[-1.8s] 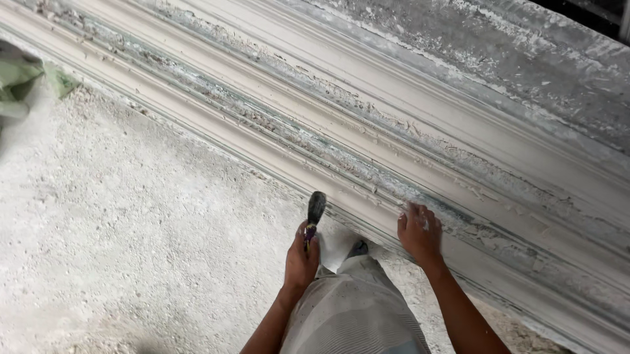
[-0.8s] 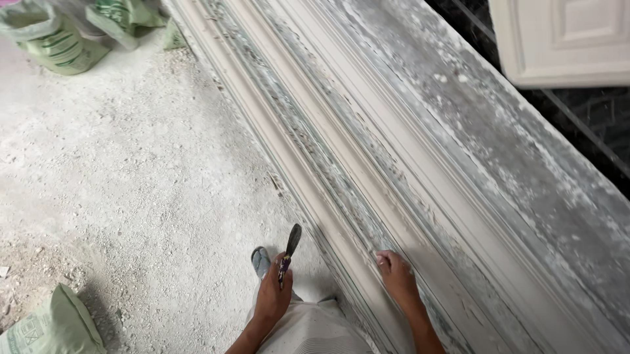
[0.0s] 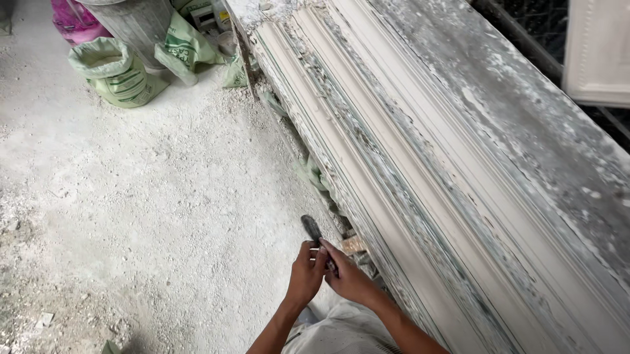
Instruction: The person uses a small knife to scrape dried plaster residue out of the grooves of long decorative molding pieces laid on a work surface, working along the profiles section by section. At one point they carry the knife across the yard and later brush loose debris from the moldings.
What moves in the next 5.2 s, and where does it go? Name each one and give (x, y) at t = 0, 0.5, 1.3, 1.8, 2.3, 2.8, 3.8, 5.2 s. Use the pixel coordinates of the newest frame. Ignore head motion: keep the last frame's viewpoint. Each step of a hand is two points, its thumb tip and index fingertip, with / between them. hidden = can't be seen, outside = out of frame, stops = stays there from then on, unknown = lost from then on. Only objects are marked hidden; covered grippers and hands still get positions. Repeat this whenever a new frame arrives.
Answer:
small putty knife with dark handle: (319, 242) (333, 151) (342, 127) (327, 105) (315, 86) (296, 67) (332, 122) (359, 174)
left hand: (321, 252)/(321, 250) (317, 153)/(312, 131) (328, 130)/(331, 124) (315, 101)/(314, 100) (303, 86)/(301, 87) (283, 58)/(288, 53) (327, 110)/(335, 119) (354, 161)/(361, 170)
right hand: (324, 273)/(322, 238) (334, 165)/(334, 150) (341, 128)/(341, 124) (324, 105)/(325, 100) (310, 81)/(311, 77) (289, 72)/(300, 71) (330, 197)/(362, 214) (327, 198)/(359, 220)

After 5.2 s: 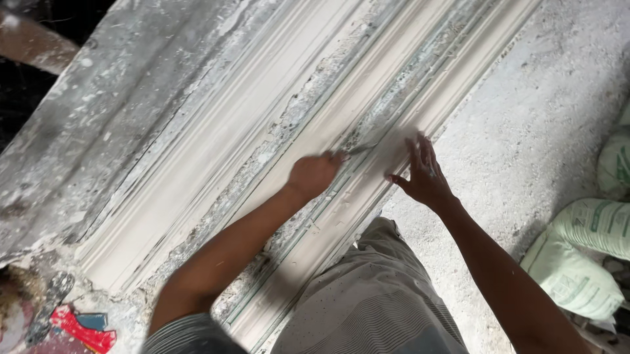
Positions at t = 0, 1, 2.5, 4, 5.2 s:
small putty knife with dark handle: (348, 153) (332, 169) (405, 62) (412, 65) outside
left hand: (334, 166)/(338, 154) (318, 182)/(328, 167) (397, 72)/(389, 63) (399, 76)/(399, 68) outside
right hand: (387, 179)/(409, 135) (381, 176)/(410, 136) (443, 82)/(476, 44) (446, 80)/(476, 44) outside

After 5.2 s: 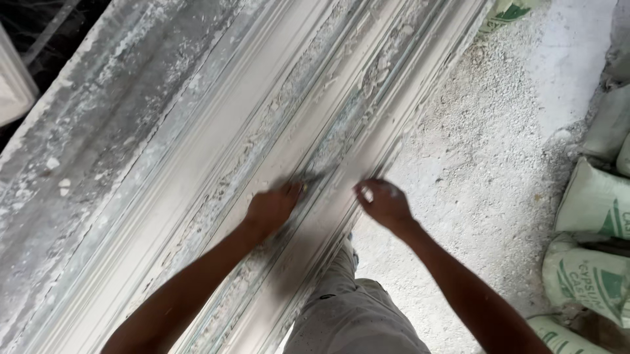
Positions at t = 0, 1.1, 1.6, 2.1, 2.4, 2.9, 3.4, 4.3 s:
small putty knife with dark handle: (303, 181) (377, 84) (406, 42) (429, 8) outside outside outside (326, 260)
left hand: (289, 202)/(295, 184) (360, 103)/(369, 88) (390, 56)/(395, 42) (410, 29)/(416, 10) outside outside outside (350, 266)/(329, 267)
right hand: (355, 190)/(361, 176) (439, 97)/(435, 98) (462, 28)/outside (455, 34)/outside (454, 38)/outside (453, 35)/outside (448, 34)/outside (341, 177)/(337, 176)

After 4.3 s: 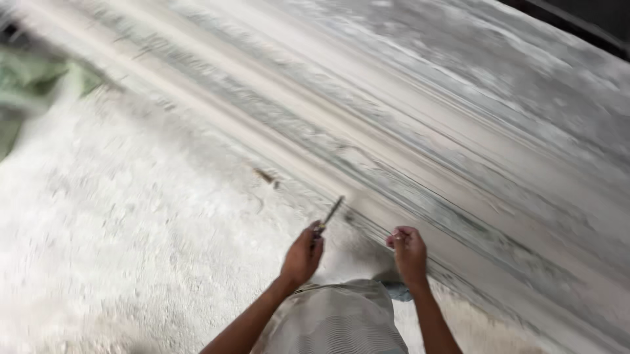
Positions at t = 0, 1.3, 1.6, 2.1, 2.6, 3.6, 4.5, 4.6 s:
small putty knife with dark handle: (326, 219) (104, 96) (112, 78) (105, 72) (77, 56) (85, 64) (46, 56) (58, 66)
left hand: (322, 241)/(319, 223) (114, 106)/(98, 97) (120, 83)/(111, 83) (109, 80)/(106, 84) (90, 70)/(88, 72) (91, 70)/(81, 71) (49, 59)/(50, 53) (52, 71)/(62, 64)
right hand: (395, 235)/(395, 232) (155, 86)/(150, 77) (138, 72)/(130, 57) (128, 71)/(123, 55) (127, 70)/(122, 54) (120, 68)/(117, 54) (131, 68)/(137, 52) (143, 66)/(149, 52)

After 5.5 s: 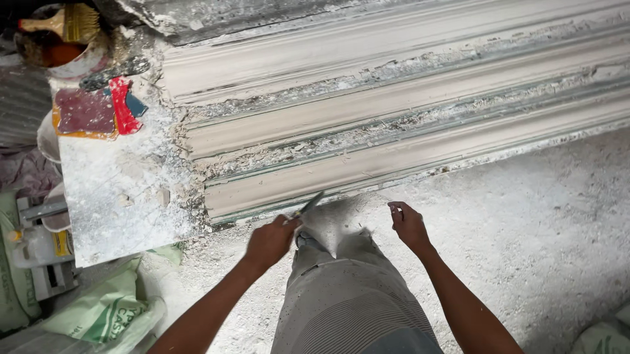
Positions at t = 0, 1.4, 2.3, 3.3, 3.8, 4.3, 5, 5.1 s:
small putty knife with dark handle: (302, 209) (375, 188) (520, 157) (626, 130) (619, 130) outside outside outside
left hand: (293, 233)/(299, 222) (367, 206)/(372, 196) (513, 171)/(517, 164) (620, 146)/(619, 140) (614, 140)/(616, 132) (629, 146)/(629, 140) outside outside
right hand: (392, 209)/(390, 204) (459, 208)/(451, 207) (519, 203)/(509, 198) (625, 171)/(612, 165) outside outside outside outside

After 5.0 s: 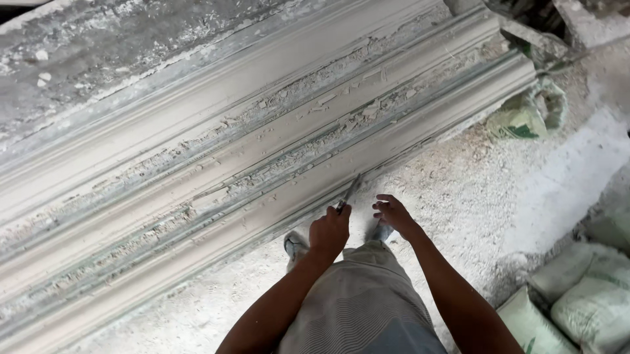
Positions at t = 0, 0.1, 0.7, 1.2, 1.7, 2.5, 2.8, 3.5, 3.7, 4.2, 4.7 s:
small putty knife with dark handle: (346, 197) (341, 198) (328, 199) (345, 192) (356, 186) (367, 191) (373, 186) (363, 191) (380, 182) (370, 186) (371, 185)
left hand: (336, 222)/(340, 207) (334, 223)/(338, 214) (330, 218)/(331, 209) (338, 211)/(342, 201) (352, 199)/(359, 189) (350, 212)/(360, 193) (355, 207)/(365, 191) (360, 204)/(372, 187) (365, 201)/(373, 186) (369, 196)/(378, 182) (369, 202)/(371, 189)
right hand: (375, 199)/(371, 192) (382, 192)/(378, 186) (431, 155)/(424, 152) (432, 170)/(425, 166) (416, 177)/(409, 172) (424, 180)/(417, 177) (422, 179)/(415, 175) (421, 181)/(413, 178) (417, 183)/(409, 180) (424, 183)/(416, 180) (436, 187)/(428, 182)

